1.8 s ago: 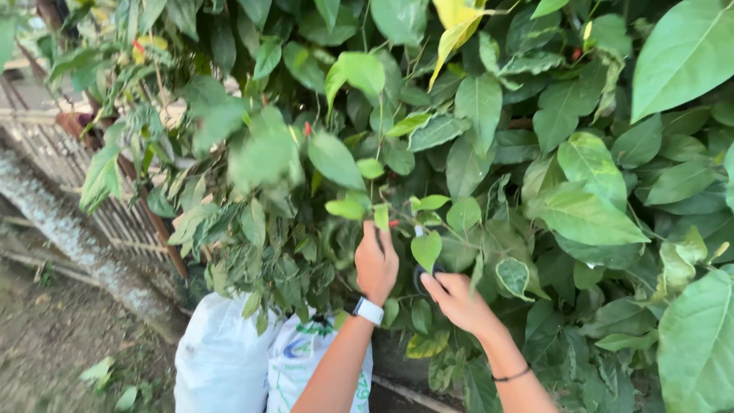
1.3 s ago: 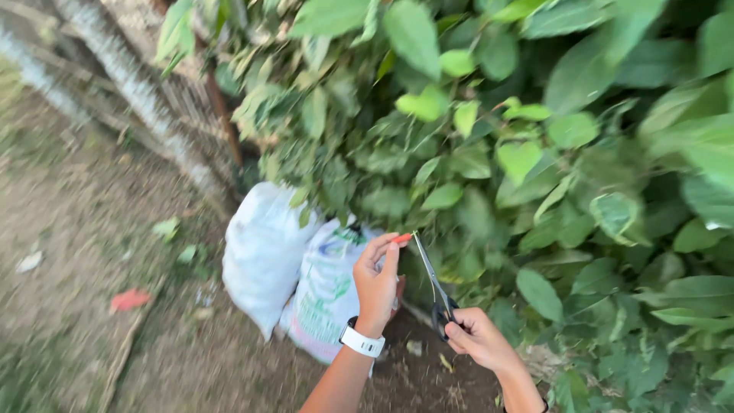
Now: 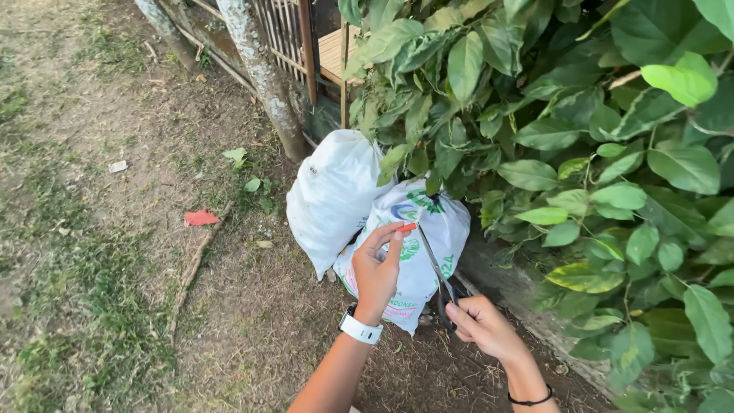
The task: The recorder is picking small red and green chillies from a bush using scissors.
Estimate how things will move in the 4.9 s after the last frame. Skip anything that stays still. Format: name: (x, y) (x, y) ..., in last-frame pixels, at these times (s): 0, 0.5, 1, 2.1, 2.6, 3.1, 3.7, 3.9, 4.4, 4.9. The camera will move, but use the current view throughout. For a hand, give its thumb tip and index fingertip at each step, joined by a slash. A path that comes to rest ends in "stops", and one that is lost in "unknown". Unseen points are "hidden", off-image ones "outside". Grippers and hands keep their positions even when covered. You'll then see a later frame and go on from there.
black-handled scissors: (442, 285) (432, 272) (432, 243) (383, 253) (399, 254) (456, 246) (472, 203) (475, 201) (471, 173) (462, 154)
small clear plastic bag of chillies: hidden hidden (369, 258) (373, 261) (383, 260) (399, 251) (436, 168) hidden hidden hidden
small red chilli: (406, 228) (388, 224) (399, 250) hidden hidden hidden hidden hidden hidden hidden
left hand: (400, 233)/(401, 224) (380, 227)/(384, 221) (386, 251)/(393, 244) (380, 242)/(384, 234) (377, 245)/(383, 237) (408, 227)/(417, 233) (451, 155)/(451, 154) (447, 128)/(455, 120) (472, 132)/(468, 117) (466, 113)/(459, 108)
right hand: (450, 307)/(467, 328) (431, 286)/(426, 303) (409, 262)/(404, 257) (392, 271)/(399, 259) (402, 273)/(404, 264) (443, 257)/(438, 279) (464, 221)/(461, 227) (459, 213)/(471, 233) (453, 188)/(465, 210) (453, 166)/(467, 190)

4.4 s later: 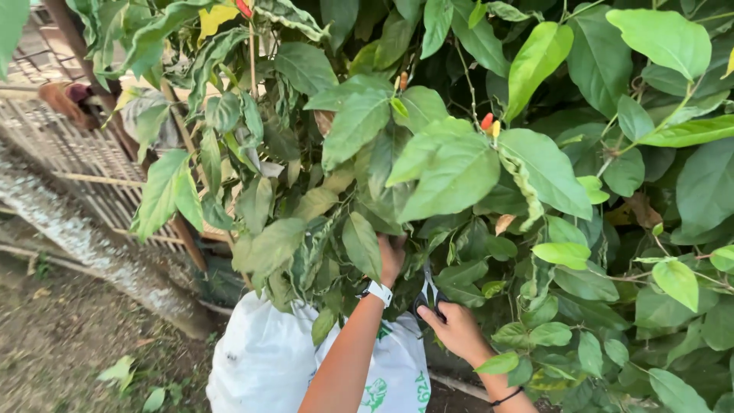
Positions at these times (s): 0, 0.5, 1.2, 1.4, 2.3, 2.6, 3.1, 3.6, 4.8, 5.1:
black-handled scissors: (428, 286) (413, 274) (429, 277) (423, 296) (403, 289) (398, 291) (395, 290) (401, 302) (439, 337) (440, 352)
small clear plastic bag of chillies: hidden hidden (385, 298) (387, 311) (363, 278) (359, 280) (354, 285) (355, 292) (385, 351) (422, 408)
small red chilli: hidden hidden hidden hidden (372, 255) (369, 257) (365, 260) (367, 269) (397, 322) (426, 366)
left hand: (401, 235)/(390, 223) (392, 229)/(383, 224) (377, 248)/(373, 249) (378, 267)/(380, 259) (371, 260)/(370, 259) (366, 261)/(365, 261) (362, 264)/(360, 263) (365, 273)/(364, 271) (396, 329)/(391, 322) (425, 373)/(426, 372)
right hand: (420, 310)/(442, 325) (411, 291)/(436, 308) (425, 294)/(449, 313) (424, 318)/(448, 331) (406, 316)/(430, 325) (400, 324)/(431, 331) (400, 318)/(425, 324) (407, 330)/(424, 340) (447, 362)/(436, 370) (433, 368)/(423, 360)

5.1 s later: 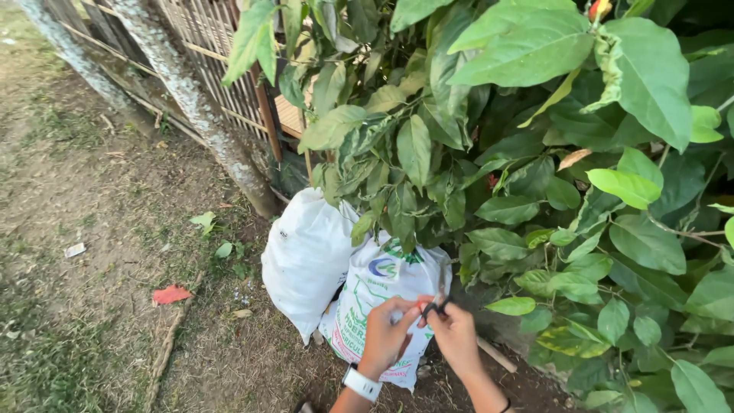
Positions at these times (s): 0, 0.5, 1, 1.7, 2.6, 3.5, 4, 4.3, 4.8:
black-handled scissors: (438, 301) (371, 308) (336, 312) (323, 301) (404, 295) (427, 298) (444, 289) (431, 233) (429, 141)
small clear plastic bag of chillies: (401, 335) (372, 331) (333, 306) (317, 321) (356, 308) (397, 316) (353, 272) (306, 227) (285, 141)
left hand: (416, 309)/(417, 309) (362, 299)/(373, 294) (325, 287)/(338, 280) (314, 300)/(326, 295) (349, 300)/(355, 287) (388, 296)/(399, 300) (355, 244)/(358, 256) (333, 181)/(327, 193) (315, 65)/(329, 58)
right hand: (427, 311)/(421, 301) (379, 318)/(377, 308) (344, 316)/(336, 299) (332, 315)/(338, 314) (380, 303)/(380, 295) (423, 310)/(409, 306) (435, 315)/(434, 327) (423, 265)/(418, 266) (412, 186)/(423, 191)

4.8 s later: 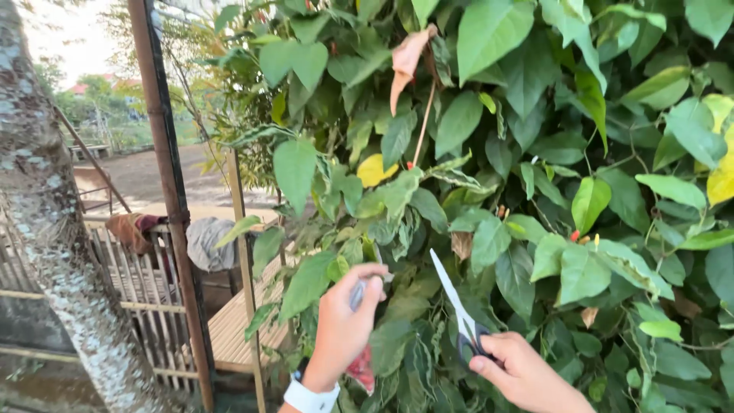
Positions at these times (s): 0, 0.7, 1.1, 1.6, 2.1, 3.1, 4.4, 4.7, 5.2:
black-handled scissors: (463, 317) (429, 224) (422, 225) (434, 245) (437, 242) (444, 264) outside outside outside
small clear plastic bag of chillies: (361, 361) (368, 253) (376, 255) (381, 260) (389, 269) (391, 297) outside outside outside
small red chilli: (409, 166) (409, 166) (404, 176) (399, 186) (402, 193) (397, 220) (427, 351) (438, 372) outside
left hand: (378, 281)/(384, 272) (384, 170)/(383, 153) (395, 179)/(392, 169) (399, 188)/(397, 181) (400, 195)/(399, 188) (395, 224)/(392, 217) (421, 356)/(419, 344) (430, 378)/(429, 365) outside
right hand: (469, 363)/(479, 364) (429, 255)/(453, 275) (421, 254)/(455, 271) (429, 274)/(467, 288) (435, 267)/(465, 276) (443, 282)/(468, 305) outside outside outside

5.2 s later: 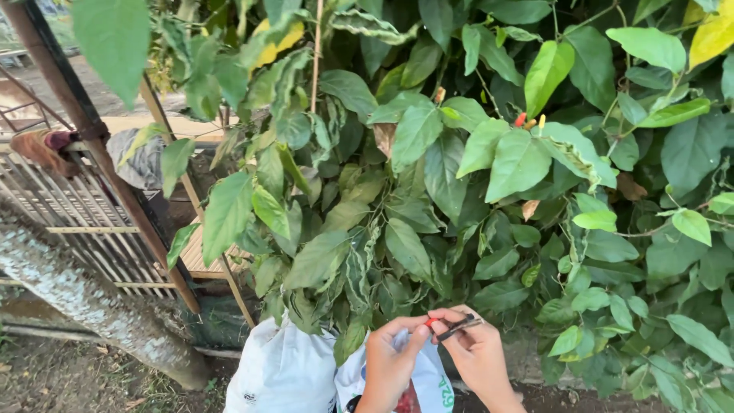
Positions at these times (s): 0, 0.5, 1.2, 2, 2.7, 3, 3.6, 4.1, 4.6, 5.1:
black-handled scissors: (456, 327) (438, 368) (444, 378) (457, 372) (529, 353) (569, 317) (595, 258) (629, 212) (637, 145) (575, 137)
small clear plastic bag of chillies: (407, 392) (434, 386) (442, 385) (452, 382) (455, 357) (447, 330) (452, 251) (432, 249) (405, 246) (447, 209)
small red chilli: (430, 324) (433, 360) hidden hidden hidden hidden hidden hidden hidden hidden
left hand: (424, 328)/(428, 322) (415, 328)/(430, 321) (437, 337)/(450, 329) (457, 356)/(454, 346) (456, 322)/(465, 325) (464, 267)/(469, 273) (471, 225)/(474, 218) (465, 153)/(469, 138) (487, 107)/(489, 107) (506, 129)/(499, 123)
right hand: (437, 329)/(432, 315) (452, 369)/(437, 354) (462, 383)/(450, 369) (495, 372)/(472, 352) (514, 366)/(508, 363) (557, 341)/(560, 371) (602, 291)/(590, 313) (634, 252)/(639, 280) (653, 174)/(660, 210) (588, 166)/(605, 189)

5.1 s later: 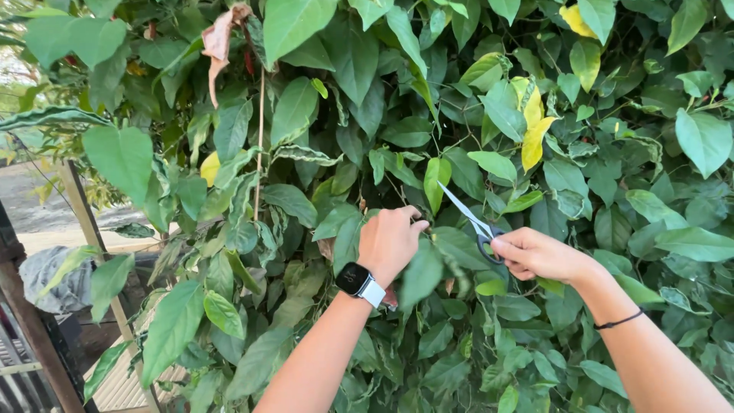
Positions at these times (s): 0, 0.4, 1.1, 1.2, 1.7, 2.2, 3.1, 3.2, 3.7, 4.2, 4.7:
black-handled scissors: (478, 225) (470, 257) (464, 269) (463, 269) (464, 272) (466, 275) (471, 405) outside outside outside outside
small clear plastic bag of chillies: (390, 296) (391, 306) (391, 312) (390, 312) (392, 314) (390, 358) outside outside outside outside outside
small red chilli: hidden hidden (413, 239) (414, 240) (415, 241) (408, 285) (394, 368) (390, 378) (356, 393) hidden hidden
left hand: (424, 224)/(418, 220) (419, 233)/(420, 231) (411, 235)/(408, 236) (411, 235)/(406, 237) (413, 235)/(409, 239) (411, 239)/(409, 239) (386, 370)/(387, 366) (381, 380)/(382, 376) (343, 396)/(346, 390) outside outside
right hand: (494, 246)/(511, 263) (487, 287)/(522, 294) (479, 295)/(520, 299) (479, 296)/(520, 300) (479, 297)/(518, 301) (476, 297)/(513, 312) (427, 386)/(421, 360) (407, 396)/(401, 369) (364, 400)/(360, 386) outside outside

